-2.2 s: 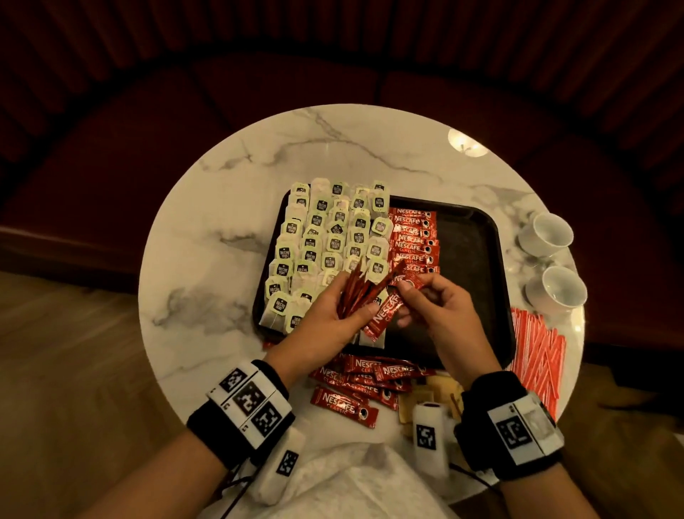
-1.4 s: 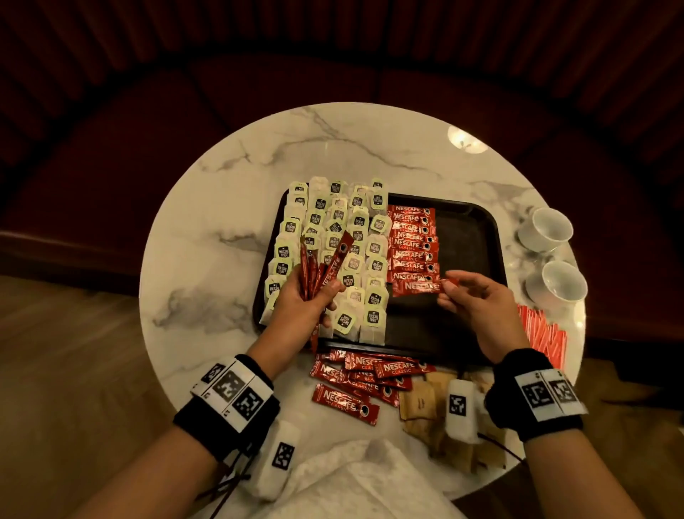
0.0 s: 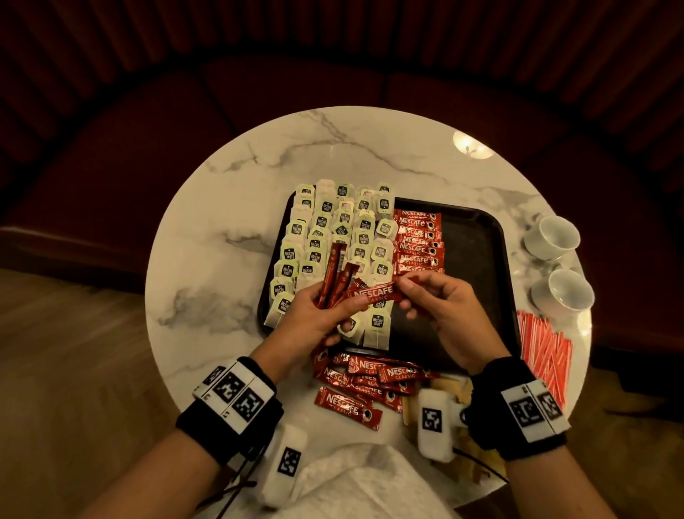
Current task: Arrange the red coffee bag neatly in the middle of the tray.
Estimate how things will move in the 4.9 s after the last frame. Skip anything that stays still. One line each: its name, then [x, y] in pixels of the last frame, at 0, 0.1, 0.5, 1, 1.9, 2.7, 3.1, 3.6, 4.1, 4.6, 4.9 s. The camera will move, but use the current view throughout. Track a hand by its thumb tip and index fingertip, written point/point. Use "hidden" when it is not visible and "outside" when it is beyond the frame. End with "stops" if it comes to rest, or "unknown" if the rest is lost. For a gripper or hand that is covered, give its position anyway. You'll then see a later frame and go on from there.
first bunch of red Nescafe sachets: [336, 278] [329, 277] [326, 279] [328, 279] [347, 280] [358, 291] [343, 278] [338, 291] [335, 290] [335, 291] [347, 302]
red Nescafe sachet: [378, 291] [393, 290] [426, 312] [418, 306] hidden hidden [418, 307] stops
red Nescafe sachet: hidden hidden hidden hidden [372, 284] [395, 286] [382, 305] [426, 322] [416, 317] stops
left hand: [362, 299]/[358, 294] [354, 291]/[352, 286] [349, 287]/[346, 283] [341, 277]/[344, 285] [365, 286]/[366, 295] [379, 305]/[378, 302] [363, 293]/[361, 291] [355, 300]/[357, 306] [349, 295]/[355, 304] [350, 295]/[354, 306] [345, 280]/[364, 311]
right hand: [408, 286]/[396, 281] [424, 286]/[414, 280] [446, 307]/[447, 307] [438, 295]/[451, 295] [379, 312]/[380, 302] [395, 295]/[385, 289] [392, 322]/[382, 306] [447, 320]/[440, 312] [430, 315]/[443, 314] [424, 313]/[425, 291] [415, 295]/[412, 283]

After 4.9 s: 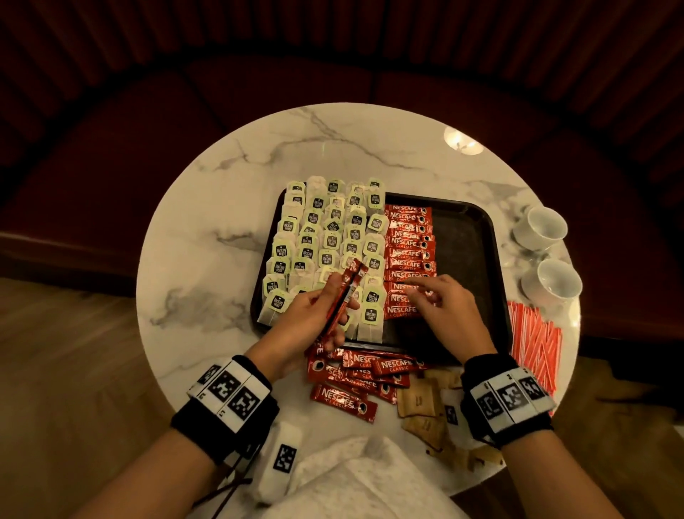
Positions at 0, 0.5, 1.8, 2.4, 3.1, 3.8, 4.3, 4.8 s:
first bunch of red Nescafe sachets: [340, 296] [348, 287] [343, 277] [346, 281] [335, 282] [340, 286] hidden hidden
red Nescafe sachet: hidden [362, 314] [399, 280] [395, 294] [410, 327] stops
red Nescafe sachet: hidden hidden hidden hidden hidden hidden [361, 286] [378, 303]
left hand: [337, 274]/[357, 305] [361, 286]/[362, 298] [376, 298]/[359, 292] [370, 289]/[367, 282] [347, 276]/[352, 281] [349, 277]/[357, 285] [362, 280]/[369, 269] [380, 301]/[382, 301]
right hand: [407, 288]/[404, 276] [376, 292]/[369, 289] [393, 286]/[399, 264] [411, 303]/[401, 288] [423, 320]/[437, 308] [423, 315]/[434, 300] [365, 312]/[364, 292] [395, 292]/[390, 278]

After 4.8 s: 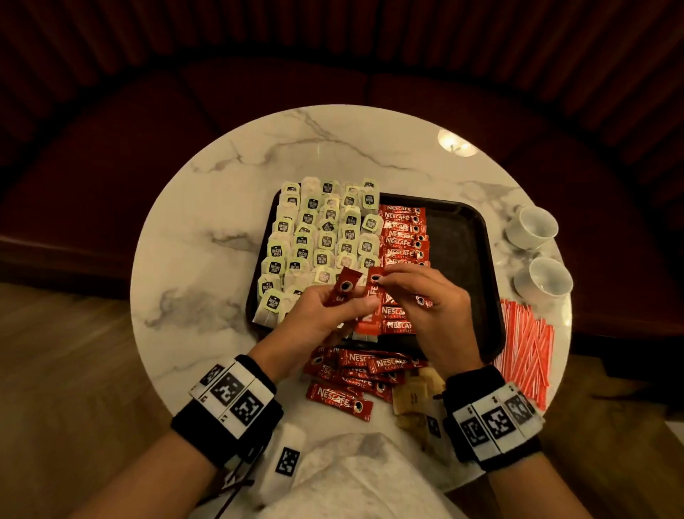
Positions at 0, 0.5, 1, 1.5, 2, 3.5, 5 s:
red Nescafe sachet: [372, 301] [386, 305] [405, 337] stops
red Nescafe sachet: [342, 291] [353, 306] [332, 294] [342, 309] [393, 267] [338, 273] hidden
left hand: [374, 298]/[376, 299] [377, 317]/[382, 309] [348, 286]/[359, 296] [337, 263]/[372, 323] [332, 265]/[348, 295] [314, 261]/[328, 250] [337, 422]/[354, 356]
right hand: [389, 290]/[384, 276] [396, 293]/[391, 286] [426, 336]/[426, 330] [394, 293]/[388, 288] [420, 265]/[416, 258] [362, 274]/[353, 269] [396, 383]/[379, 361]

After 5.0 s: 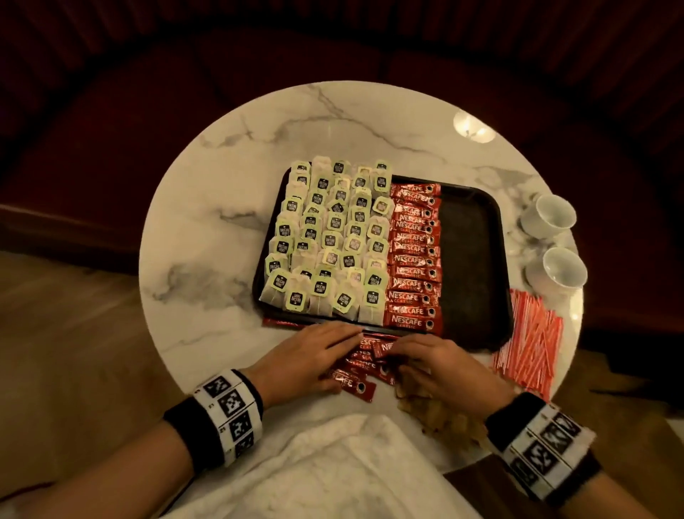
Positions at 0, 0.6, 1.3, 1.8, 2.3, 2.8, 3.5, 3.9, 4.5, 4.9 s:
second bunch of red Nescafe sachets: [361, 364] [353, 372] [357, 378] [342, 366] [336, 304] [351, 301] [351, 282] [348, 280] [327, 260] [329, 256]
red Nescafe sachet: hidden hidden hidden hidden hidden hidden hidden [367, 315] [381, 266] [397, 247]
left hand: [339, 402]/[358, 339] [331, 397]/[340, 363] [324, 367]/[337, 351] [320, 364]/[326, 348] [325, 328]/[347, 325] [355, 330]/[368, 310] [382, 300]/[372, 279] [365, 294]/[374, 285] [351, 276]/[352, 286] [348, 265]/[348, 275]
right hand: [399, 367]/[383, 345] [367, 366]/[358, 340] [403, 337]/[393, 327] [370, 372]/[363, 355] [384, 331]/[377, 325] [353, 289]/[352, 281] [392, 249]/[356, 266] [385, 263]/[355, 264] [403, 260]/[393, 258] [403, 245]/[398, 236]

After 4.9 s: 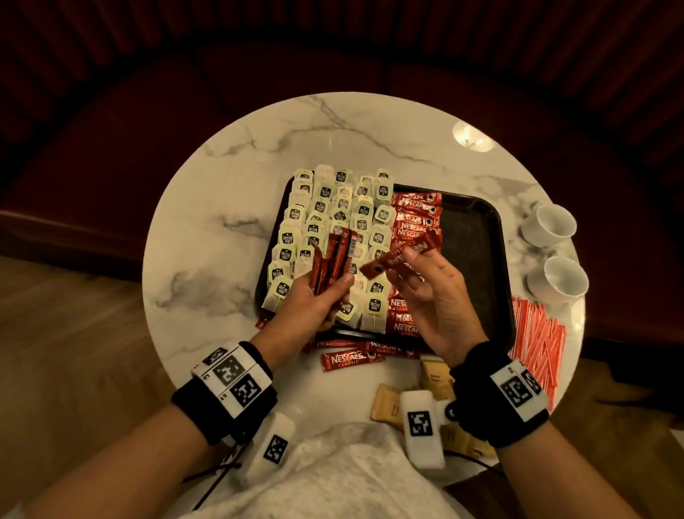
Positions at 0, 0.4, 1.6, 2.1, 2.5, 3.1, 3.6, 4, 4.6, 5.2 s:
second bunch of red Nescafe sachets: [332, 263] [330, 260] [311, 256] [309, 258] [305, 258] [330, 264] [322, 256] [319, 252] [321, 259] [314, 259]
red Nescafe sachet: [400, 255] [371, 278] [417, 210] [415, 209] [414, 208] [419, 202] [419, 202] [419, 202] hidden hidden
red Nescafe sachet: hidden hidden hidden hidden hidden [350, 253] [367, 267] [376, 259] [426, 212] [413, 217]
left hand: [350, 273]/[350, 283] [361, 272]/[359, 262] [327, 258]/[328, 270] [325, 260]/[326, 272] [320, 259]/[323, 270] [348, 260]/[356, 277] [351, 277]/[345, 265] [356, 267]/[344, 260] [353, 275]/[342, 272] [345, 273]/[337, 273]
right hand: [406, 253]/[400, 243] [365, 284]/[358, 276] [424, 210]/[441, 202] [428, 207]/[429, 195] [416, 203]/[415, 192] [360, 248]/[355, 243] [393, 258]/[381, 248] [377, 268]/[374, 256] [440, 215]/[437, 209] [418, 213]/[420, 211]

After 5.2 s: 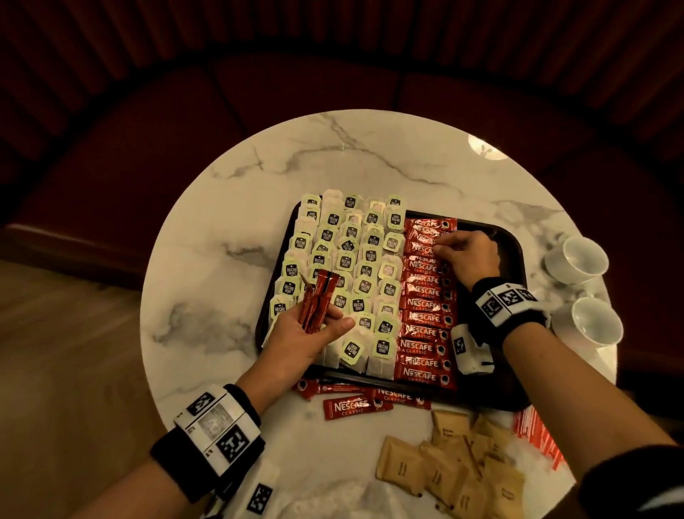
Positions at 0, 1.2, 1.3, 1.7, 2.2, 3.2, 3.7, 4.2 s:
second bunch of red Nescafe sachets: [317, 302] [317, 297] [331, 305] [338, 327] [314, 304] [310, 307] [313, 311] [319, 311]
red Nescafe sachet: hidden hidden hidden [360, 314] [370, 306] [433, 266] [428, 267] [431, 273]
left hand: [351, 319]/[342, 317] [341, 299]/[346, 314] [330, 288]/[353, 313] [346, 297]/[368, 336] [355, 313]/[354, 295] [343, 310]/[345, 307] [331, 289]/[352, 310] [336, 289]/[365, 336]
right hand: [432, 244]/[434, 241] [450, 234]/[447, 223] [413, 251]/[403, 243] [369, 298]/[362, 298] [387, 316]/[381, 296] [453, 266]/[460, 265] [436, 254]/[437, 253] [364, 303]/[359, 305]

